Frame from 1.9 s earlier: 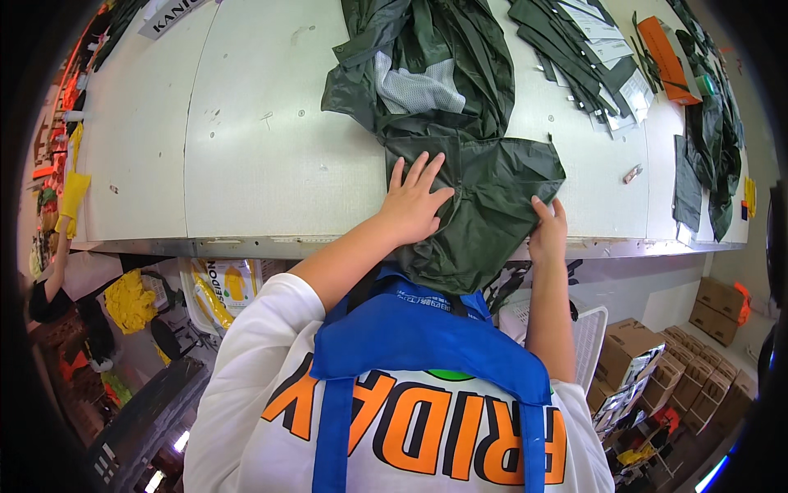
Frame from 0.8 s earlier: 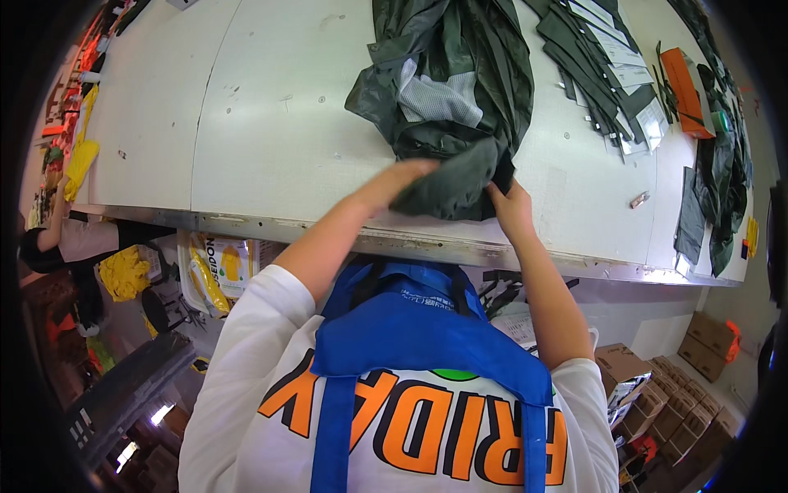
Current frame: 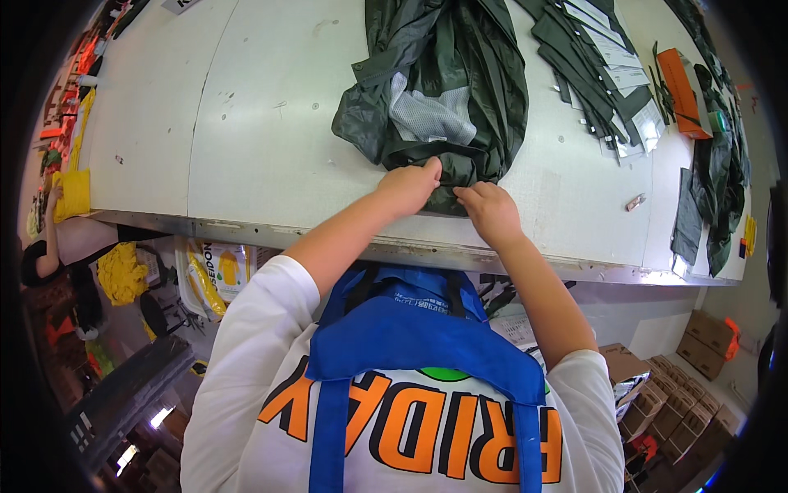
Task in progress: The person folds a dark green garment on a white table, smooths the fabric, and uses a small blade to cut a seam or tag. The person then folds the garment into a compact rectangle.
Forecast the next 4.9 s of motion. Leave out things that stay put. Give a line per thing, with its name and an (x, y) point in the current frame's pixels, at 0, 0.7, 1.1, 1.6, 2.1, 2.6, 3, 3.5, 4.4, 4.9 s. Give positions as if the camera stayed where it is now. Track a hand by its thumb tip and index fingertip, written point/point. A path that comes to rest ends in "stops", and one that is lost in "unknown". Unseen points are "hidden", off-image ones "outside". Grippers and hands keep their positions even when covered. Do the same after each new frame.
dark green rain jacket: (438, 96) (445, 92) (448, 92) (446, 85) (449, 76) (452, 80) (449, 84) (443, 88) (433, 104) (430, 111)
left hand: (437, 187)/(433, 175) (446, 188)/(441, 176) (447, 185)/(447, 172) (425, 179)/(433, 165) (418, 166)/(433, 157) (400, 174)/(426, 163) (413, 174)/(412, 162) (393, 185)/(400, 178) (450, 222)/(457, 200) (429, 211)/(434, 193)
right hand: (463, 201)/(462, 190) (508, 156)/(513, 145) (460, 200)/(461, 175) (464, 194)/(473, 164) (489, 177)/(495, 168) (466, 191)/(471, 173) (439, 178)/(450, 169) (458, 191)/(452, 176) (486, 143)/(490, 133) (504, 188)/(500, 170)

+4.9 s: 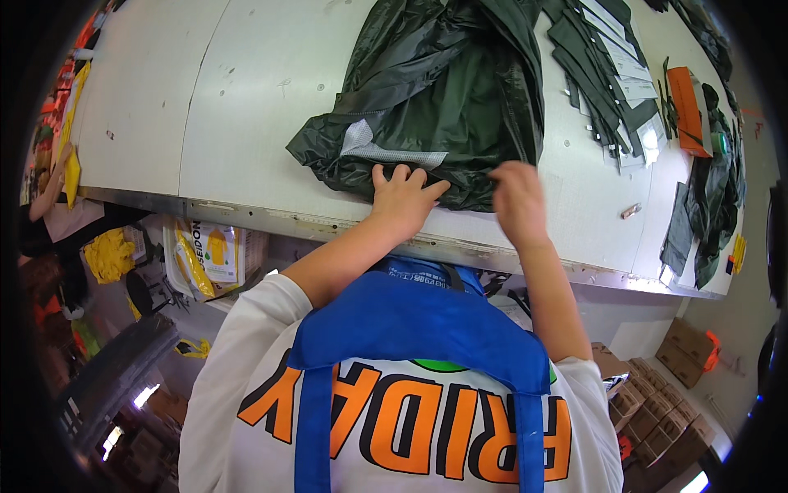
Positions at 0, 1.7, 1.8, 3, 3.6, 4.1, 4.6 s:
dark green rain jacket: (441, 101) (478, 118) (477, 121) (507, 133) (505, 129) (548, 133) (529, 118)
small metal thread snips: (632, 211) (636, 207) (629, 199) (532, 238) (548, 220) hidden hidden
left hand: (431, 202)/(437, 184) (376, 169)/(385, 172) (380, 169)/(394, 173) (468, 173)/(478, 155) (463, 172)/(472, 155) (498, 282)/(514, 277) (361, 83)/(353, 62)
right hand: (508, 185)/(506, 168) (625, 204)/(632, 203) (625, 205)/(629, 203) (523, 223)/(525, 196) (535, 208)/(539, 175) (481, 181)/(495, 148) (487, 171)/(481, 158)

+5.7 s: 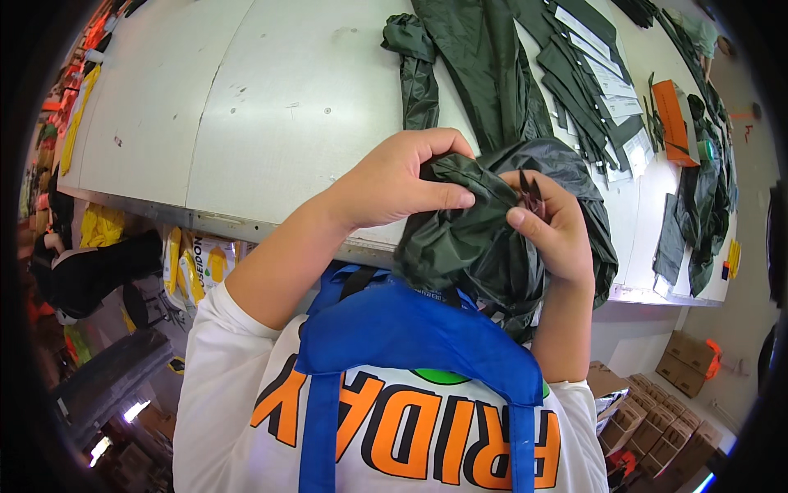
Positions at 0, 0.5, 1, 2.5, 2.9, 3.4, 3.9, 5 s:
dark green rain jacket: (505, 173) (520, 187) (528, 193) (524, 200) (521, 199) (531, 197) (528, 190) (527, 175)
small metal thread snips: (532, 197) (521, 225) (521, 228) (525, 232) (542, 224) (583, 219) (601, 216) (470, 283)
left hand: (467, 206)/(472, 175) (453, 207)/(475, 187) (455, 214)/(482, 197) (470, 215)/(479, 214) (467, 216)/(477, 215) (455, 282)/(488, 259) (485, 293)/(520, 279) (387, 215)/(370, 189)
right hand: (509, 207)/(501, 180) (510, 239)/(532, 226) (510, 241)/(529, 229) (507, 246)/(537, 217) (520, 243)/(542, 217) (551, 209)/(568, 197) (557, 197)/(578, 200) (468, 265)/(474, 252)

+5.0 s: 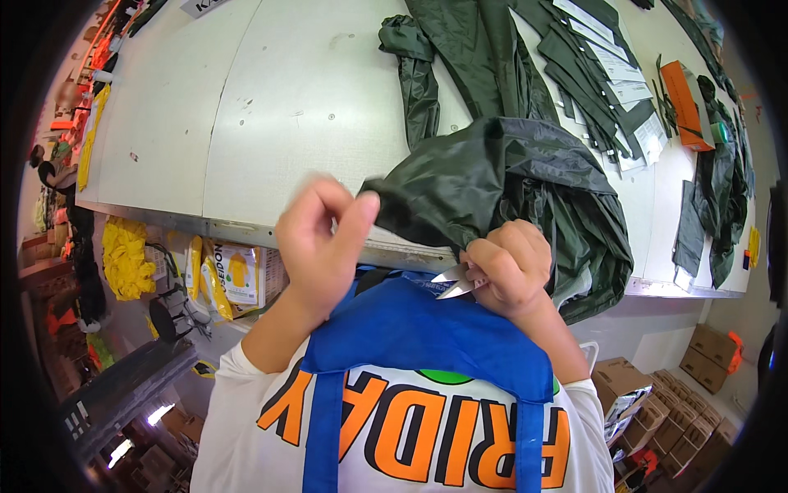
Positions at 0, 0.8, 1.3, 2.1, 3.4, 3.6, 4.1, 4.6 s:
dark green rain jacket: (517, 166) (487, 164) (483, 200) (488, 205) (513, 117) (516, 140) (499, 168) (490, 185)
small metal thread snips: (465, 281) (506, 226) (547, 203) (496, 229) (494, 132) (481, 173) (540, 210) (513, 224)
left hand: (374, 216)/(358, 192) (392, 224)/(358, 190) (401, 229)/(367, 193) (403, 249)/(372, 213) (354, 129)/(388, 111) (382, 172)/(378, 155) (416, 218)/(435, 155) (452, 206)/(452, 219)
right hand: (464, 263)/(468, 249) (463, 225)/(463, 187) (503, 209)/(505, 198) (492, 248)/(508, 218) (471, 142)/(450, 135) (448, 189)/(444, 173) (512, 227)/(513, 216) (512, 241)/(525, 203)

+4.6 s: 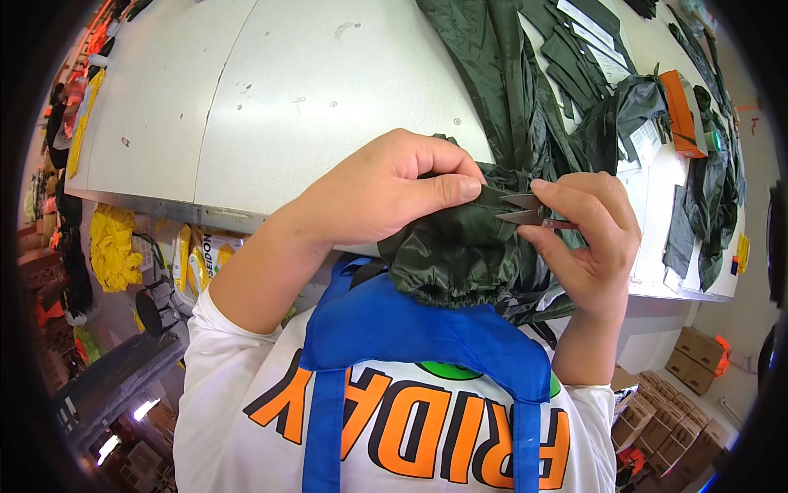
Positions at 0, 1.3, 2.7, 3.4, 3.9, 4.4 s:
dark green rain jacket: (511, 173) (513, 161) (514, 135) (498, 127) (378, 118) (377, 127)
left hand: (474, 191)/(471, 205) (486, 190)/(479, 204) (215, 146)/(217, 126) (499, 101)/(485, 44) (262, 162)/(257, 141) (320, 137)/(313, 114)
right hand: (529, 229)/(545, 191) (533, 218)/(541, 192) (481, 193)/(479, 183) (452, 202)/(446, 173) (507, 122)/(532, 99) (505, 129)/(510, 119)

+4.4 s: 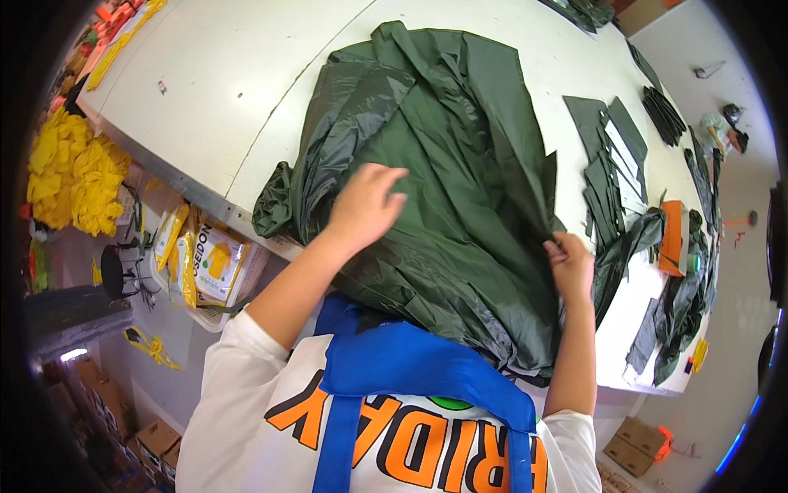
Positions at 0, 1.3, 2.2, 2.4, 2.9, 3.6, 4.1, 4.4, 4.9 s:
dark green rain jacket: (443, 203) (404, 176) (412, 200) (404, 185) (379, 182) (364, 192) (339, 167) (346, 185) (354, 207)
small metal thread snips: hidden (516, 181) (488, 194) (495, 191) (509, 175) (539, 155) (444, 195) (393, 218) (403, 216)
left hand: (401, 199)/(400, 173) (448, 208)/(439, 188) (402, 183)/(394, 159) (316, 117)/(315, 114) (435, 215)/(433, 204) (323, 222)/(300, 210) (304, 202)/(305, 189) (347, 228)/(348, 198) (330, 269)/(313, 242)
right hand: (550, 243)/(557, 236) (482, 185)/(480, 181) (466, 215)/(467, 205) (479, 204)/(479, 196) (475, 195)/(480, 187) (511, 184)/(513, 176) (435, 217)/(443, 213) (398, 241)/(400, 232) (390, 237)/(396, 231)

